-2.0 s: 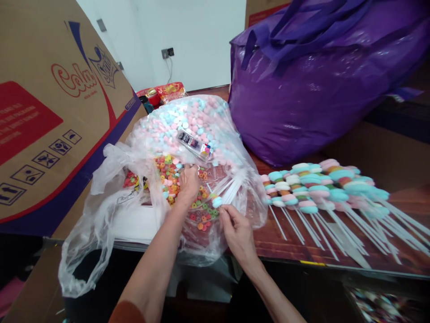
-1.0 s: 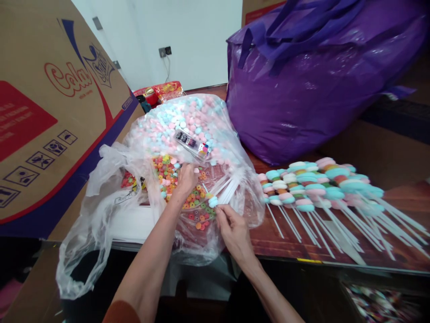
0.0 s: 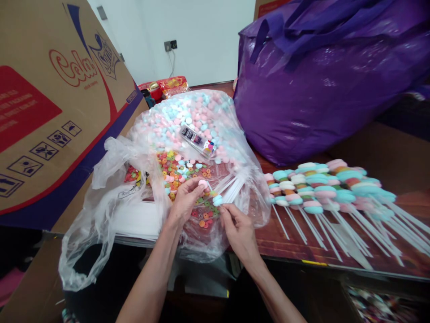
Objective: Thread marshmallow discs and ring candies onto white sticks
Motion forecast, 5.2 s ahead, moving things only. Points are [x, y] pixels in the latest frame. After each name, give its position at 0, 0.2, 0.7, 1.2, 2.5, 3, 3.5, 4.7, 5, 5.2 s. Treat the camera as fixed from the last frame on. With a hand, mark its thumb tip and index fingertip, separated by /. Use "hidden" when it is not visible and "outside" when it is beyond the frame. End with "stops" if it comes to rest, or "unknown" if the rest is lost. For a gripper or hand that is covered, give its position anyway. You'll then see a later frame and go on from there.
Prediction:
pink marshmallow disc: [203, 184] [199, 183] [200, 184] [205, 190] [211, 190] [209, 190] [207, 192] [215, 193] stops
blue and white marshmallow disc: hidden hidden hidden hidden hidden hidden hidden hidden [195, 165] [203, 174]
left hand: [208, 185]/[205, 180] [204, 184]/[201, 178] [201, 187]/[200, 178] [203, 193]/[208, 186] [198, 179]/[204, 179] [205, 182]/[206, 180] [204, 183]/[201, 180] [193, 166]/[196, 166] [196, 168]/[198, 167] [205, 173]/[201, 174]

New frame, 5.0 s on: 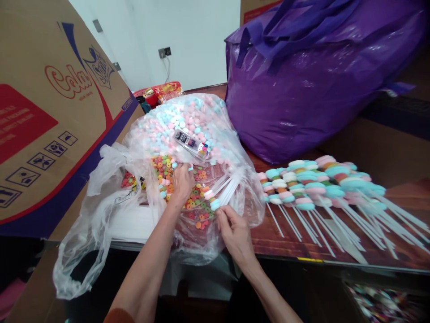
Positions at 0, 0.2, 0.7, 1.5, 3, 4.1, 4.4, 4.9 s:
blue and white marshmallow disc: [190, 168] [197, 177] [192, 185] [195, 187] [203, 195] hidden hidden hidden
left hand: [192, 171]/[194, 170] [200, 175]/[196, 177] [196, 186]/[192, 184] [194, 187]/[196, 180] [197, 193]/[196, 186] [203, 198]/[203, 193] [202, 197]/[205, 193] [184, 175]/[189, 171]
right hand: [218, 211]/[219, 224] [219, 211]/[220, 224] [216, 212]/[217, 225] [212, 214]/[213, 225] [222, 216]/[218, 227] [241, 200]/[234, 201] [234, 190]/[233, 186] [234, 189]/[234, 182]

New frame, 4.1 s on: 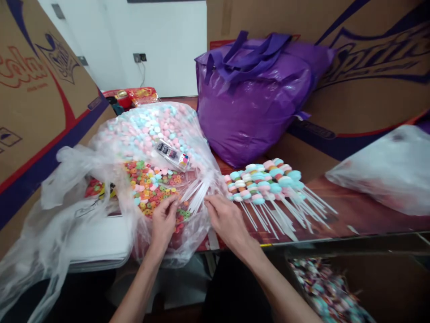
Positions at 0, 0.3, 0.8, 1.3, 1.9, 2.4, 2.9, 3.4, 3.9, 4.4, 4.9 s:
white stick with candies: hidden hidden [199, 191] [196, 190] [195, 191] [195, 191] [195, 192] [196, 191] [178, 211] [175, 217] [174, 221]
blue and pink marshmallow disc: hidden hidden hidden hidden hidden hidden hidden [174, 195] [164, 198] [164, 200] [167, 208]
left hand: [176, 201]/[177, 196] [175, 201]/[179, 196] [158, 179]/[164, 175] [159, 179]/[163, 177] [157, 179]/[162, 177] [161, 178]/[167, 174] [162, 179]/[167, 173] [171, 199]/[177, 191] [168, 200]/[166, 196] [166, 202]/[166, 194] [166, 213]/[169, 202]
right hand: [210, 200]/[205, 202] [205, 192]/[204, 187] [205, 190]/[205, 183] [201, 191]/[199, 184] [200, 191]/[198, 186] [200, 192]/[197, 186] [199, 192]/[197, 186] [200, 193]/[199, 183] [185, 224]/[178, 220] [182, 229]/[174, 221] [179, 230]/[172, 226]

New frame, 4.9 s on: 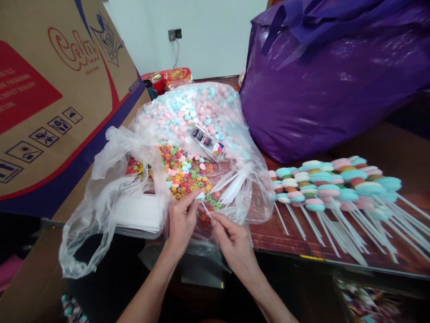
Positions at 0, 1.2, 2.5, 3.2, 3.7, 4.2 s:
white stick with candies: [207, 210] [226, 206] [216, 205] [214, 205] [212, 206] [218, 203]
blue and pink marshmallow disc: [200, 196] [223, 199] [212, 198] [210, 200] [210, 200] [216, 199]
orange ring candy: hidden hidden [206, 184] [204, 188] [207, 193] [215, 193]
left hand: [199, 201]/[202, 191] [203, 182]/[207, 180] [207, 184]/[206, 181] [204, 183]/[198, 183] [207, 188]/[200, 187] [202, 171]/[207, 166]
right hand: [213, 220]/[204, 214] [230, 215]/[222, 209] [220, 214]/[212, 208] [219, 214]/[212, 215] [216, 213]/[209, 216] [221, 211]/[215, 214]

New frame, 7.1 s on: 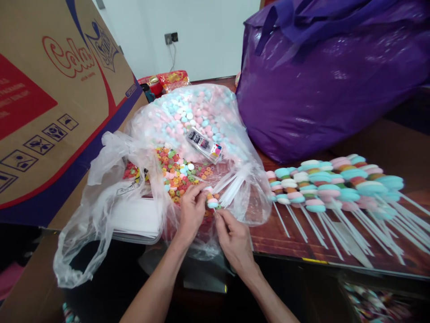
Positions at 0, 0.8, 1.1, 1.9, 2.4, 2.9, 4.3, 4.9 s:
pink and white marshmallow disc: [208, 190] [215, 197] [215, 194] [213, 195] [212, 194] stops
left hand: [206, 191]/[210, 185] [211, 196]/[216, 189] [191, 174]/[196, 167] [192, 176]/[196, 171] [198, 195]/[198, 191] [198, 193]/[200, 186] [191, 209]/[198, 203] [187, 187]/[192, 183]

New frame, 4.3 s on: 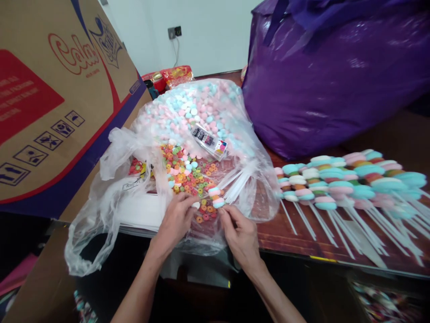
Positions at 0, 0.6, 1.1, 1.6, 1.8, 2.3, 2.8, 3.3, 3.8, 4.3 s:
left hand: [195, 206]/[202, 200] [191, 184]/[196, 180] [197, 167]/[199, 168] [202, 183]/[203, 184] [194, 185]/[196, 184] [201, 184]/[207, 182] [206, 188]/[202, 185] [204, 182]/[202, 176] [199, 183]/[199, 176] [200, 184]/[200, 178]

